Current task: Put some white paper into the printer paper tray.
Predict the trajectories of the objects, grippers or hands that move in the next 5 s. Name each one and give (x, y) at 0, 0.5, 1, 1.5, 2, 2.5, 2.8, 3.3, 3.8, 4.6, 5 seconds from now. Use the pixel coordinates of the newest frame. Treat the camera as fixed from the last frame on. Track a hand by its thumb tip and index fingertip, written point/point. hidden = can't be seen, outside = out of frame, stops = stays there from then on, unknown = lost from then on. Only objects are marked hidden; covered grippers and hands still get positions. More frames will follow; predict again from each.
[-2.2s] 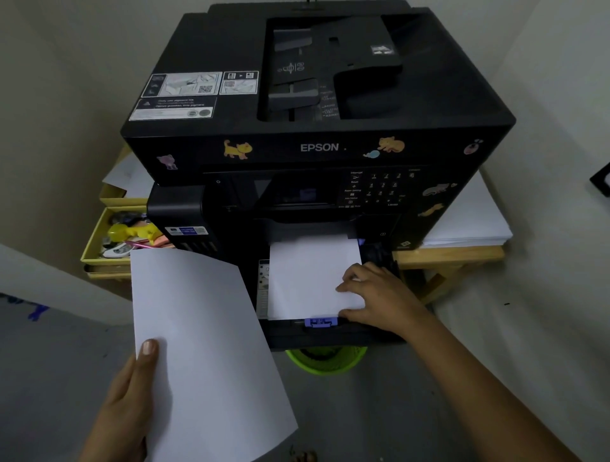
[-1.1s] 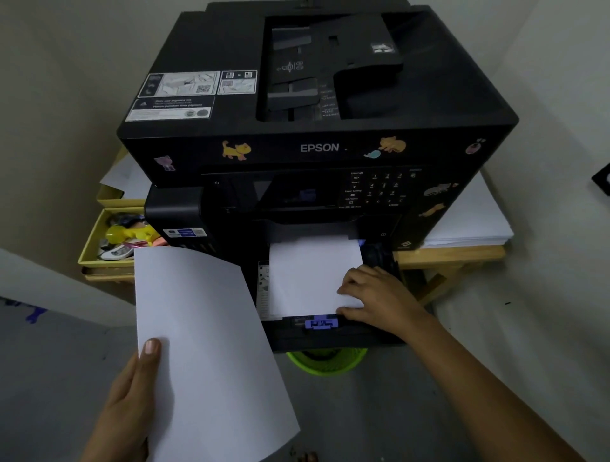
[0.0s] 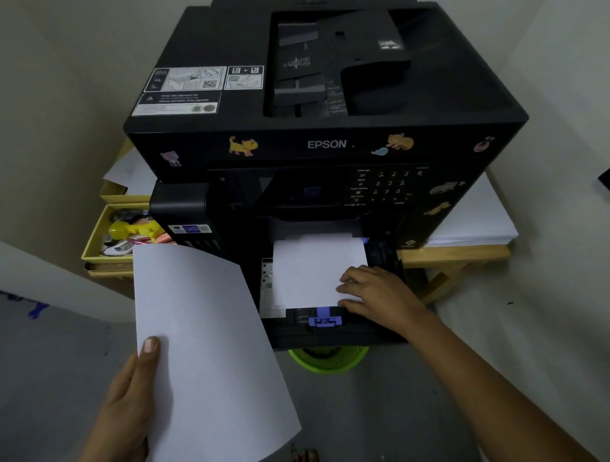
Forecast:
white paper sheets: (210, 351) (215, 349) (228, 354) (301, 370) (298, 353) (300, 355) (295, 357) (288, 362) (290, 329) (292, 297) (294, 291)
black printer paper tray: (325, 318) (325, 318) (325, 318) (325, 318) (325, 317) (325, 315) (348, 319) (352, 316) (349, 303) (328, 267) (331, 264)
left hand: (147, 338)/(160, 331) (148, 334)/(163, 329) (181, 352)/(195, 357) (255, 377)/(273, 369) (267, 352)/(271, 340) (270, 350)/(272, 313) (266, 340)/(268, 305) (276, 323)/(283, 317) (267, 305)/(271, 301) (272, 295)/(266, 279) (262, 289)/(258, 261)
right hand: (341, 301)/(339, 288) (341, 304)/(340, 292) (364, 304)/(362, 297) (391, 308)/(387, 301) (358, 346)/(368, 292) (356, 343)/(371, 296) (356, 343)/(372, 299) (358, 341)/(373, 298) (356, 320)/(372, 282) (367, 287)/(379, 262) (370, 281)/(380, 260)

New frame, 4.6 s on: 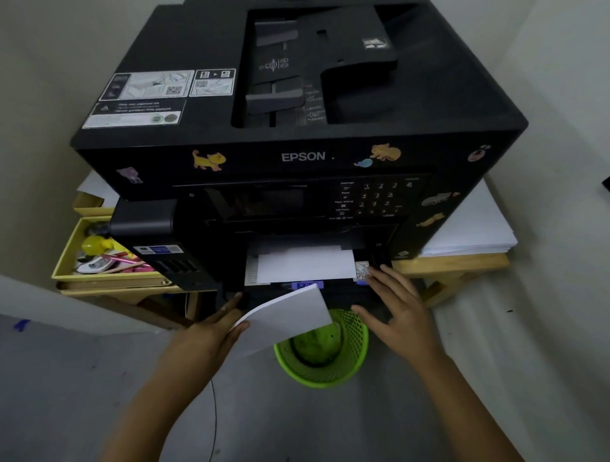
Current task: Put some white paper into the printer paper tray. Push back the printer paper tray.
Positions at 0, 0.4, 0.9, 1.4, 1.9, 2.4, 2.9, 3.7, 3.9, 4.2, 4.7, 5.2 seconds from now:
white paper sheets: (274, 320) (278, 311) (280, 294) (286, 290) (290, 290) (278, 294) (285, 290) (291, 285) (293, 283) (293, 282) (291, 284) (295, 307)
black printer paper tray: (315, 284) (319, 280) (313, 257) (311, 250) (309, 250) (303, 255) (299, 257) (303, 254) (305, 251) (304, 247) (303, 234) (288, 251)
left hand: (251, 320)/(248, 299) (242, 312)/(239, 280) (262, 302)/(253, 294) (266, 302)/(259, 289) (268, 296)/(258, 293) (243, 316)/(243, 299) (269, 286)/(264, 281) (274, 275)/(260, 290) (277, 273)/(254, 298) (276, 271)/(261, 290) (277, 264)/(262, 277) (283, 298)/(281, 303)
right hand: (357, 304)/(370, 277) (361, 298)/(371, 274) (356, 273)/(376, 252) (355, 267)/(381, 243) (353, 265)/(381, 245) (356, 264)/(367, 243) (329, 284)/(346, 253) (326, 271)/(356, 268) (325, 270)/(356, 266) (325, 268)/(357, 262) (325, 260)/(350, 258) (338, 293)/(352, 274)

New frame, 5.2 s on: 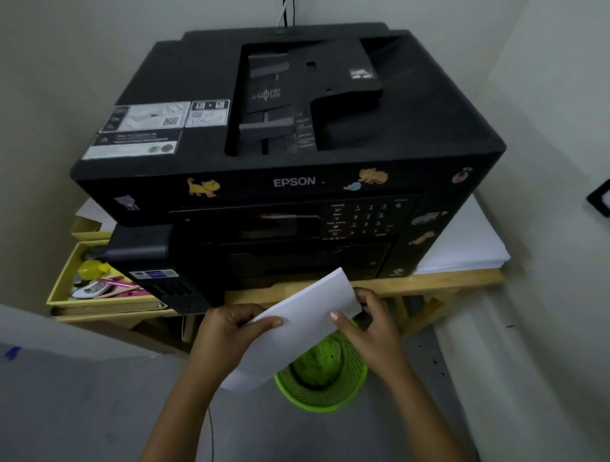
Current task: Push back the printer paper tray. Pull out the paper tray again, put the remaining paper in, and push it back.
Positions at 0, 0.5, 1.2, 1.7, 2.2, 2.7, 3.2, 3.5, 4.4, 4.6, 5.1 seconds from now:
white paper sheets: (291, 329) (298, 334) (280, 375) (224, 378) (248, 354) (204, 359) (183, 350) (179, 359) (155, 357) (143, 362) (93, 350)
black printer paper tray: (295, 257) (295, 257) (295, 257) (295, 257) (295, 257) (295, 257) (290, 259) (290, 262) (300, 289) (305, 294) (306, 312)
left hand: (278, 320)/(276, 325) (244, 334)/(250, 344) (205, 340)/(217, 321) (179, 336)/(179, 323) (218, 341)/(217, 328) (180, 351)/(185, 347) (158, 349)/(163, 343) (151, 360)/(157, 359) (121, 349)/(128, 339) (104, 356)/(114, 343) (39, 349)/(57, 331)
right hand: (333, 313)/(347, 293) (375, 318)/(351, 302) (337, 321)/(337, 279) (258, 334)/(268, 294) (283, 337)/(289, 312) (313, 271)/(312, 268) (307, 261)/(313, 264) (307, 258)/(303, 272) (313, 315)/(308, 324) (314, 331)/(311, 329) (317, 375)/(318, 366)

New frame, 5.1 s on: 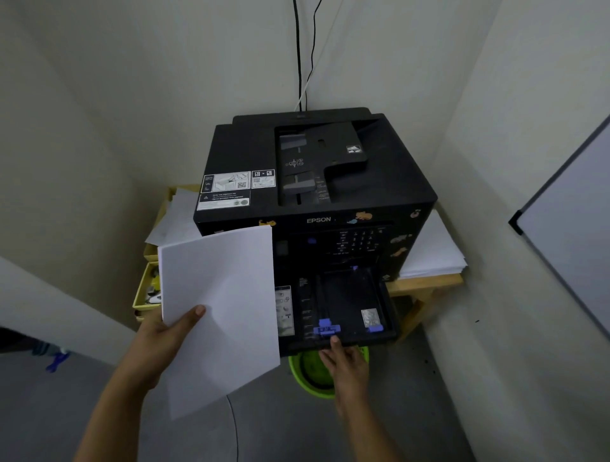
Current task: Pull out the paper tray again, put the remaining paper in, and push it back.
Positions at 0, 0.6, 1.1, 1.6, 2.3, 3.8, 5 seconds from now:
white paper sheets: (221, 312) (228, 304) (291, 324) (320, 351) (328, 335) (326, 322) (325, 312)
black printer paper tray: (322, 307) (323, 310) (368, 305) stops
left hand: (201, 309)/(201, 304) (206, 296)/(204, 283) (269, 311)/(264, 296) (289, 311)/(296, 323) (291, 304)/(285, 312) (291, 292)/(288, 299) (290, 305)/(286, 299)
right hand: (334, 341)/(334, 338) (347, 337)/(348, 351) (319, 303)/(321, 296) (343, 339)/(344, 323) (353, 312)/(353, 314) (348, 303)/(346, 304) (354, 303)/(351, 301)

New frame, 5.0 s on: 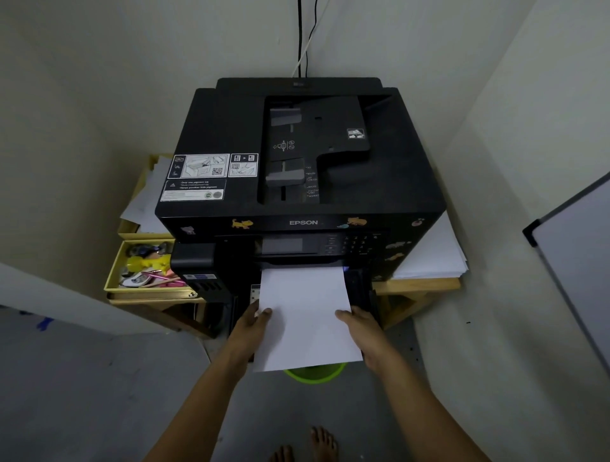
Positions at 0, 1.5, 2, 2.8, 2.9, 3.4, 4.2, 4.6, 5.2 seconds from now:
white paper sheets: (305, 318) (305, 300) stops
black printer paper tray: (356, 297) (356, 297) (356, 297) (356, 297) (356, 297) (356, 297) (356, 297) (356, 297) (306, 334)
left hand: (267, 309)/(264, 300) (265, 309)/(265, 292) (261, 310)/(258, 293) (268, 312)/(259, 294) (266, 312)/(259, 293) (268, 340)/(266, 298) (272, 338)/(269, 306) (272, 338)/(270, 310) (265, 362)/(259, 330)
right hand: (338, 311)/(335, 307) (342, 296)/(340, 290) (342, 309)/(340, 291) (348, 312)/(350, 295) (349, 311)/(350, 292) (339, 333)/(345, 294) (341, 333)/(345, 316) (339, 333)/(343, 321) (342, 356)/(351, 327)

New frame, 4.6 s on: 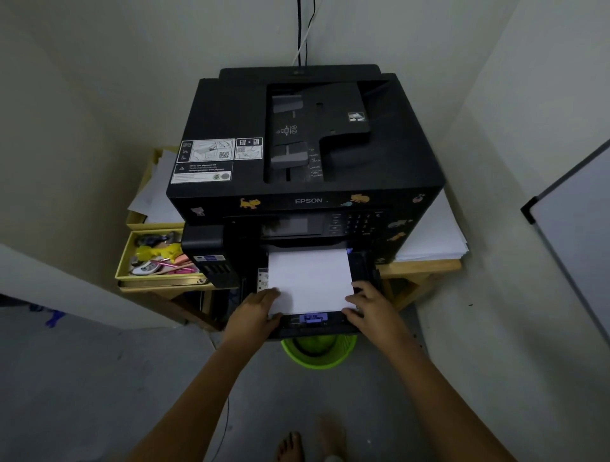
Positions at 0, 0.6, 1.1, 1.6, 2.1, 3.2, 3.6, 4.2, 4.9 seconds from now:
black printer paper tray: (313, 319) (312, 319) (313, 317) (309, 273) (308, 257) (307, 256) (307, 254) (308, 249) (311, 249)
left hand: (281, 317)/(278, 291) (274, 339)/(268, 310) (285, 338)/(282, 317) (283, 288)/(281, 273) (279, 271)/(268, 245) (276, 270)/(262, 243) (278, 269)/(263, 242) (283, 261)/(262, 247) (282, 252)/(262, 245)
right hand: (345, 311)/(348, 300) (348, 332)/(357, 305) (344, 329)/(344, 316) (339, 284)/(339, 271) (338, 263)/(347, 240) (339, 264)/(348, 237) (340, 261)/(348, 236) (337, 253)/(349, 237) (346, 247)/(346, 236)

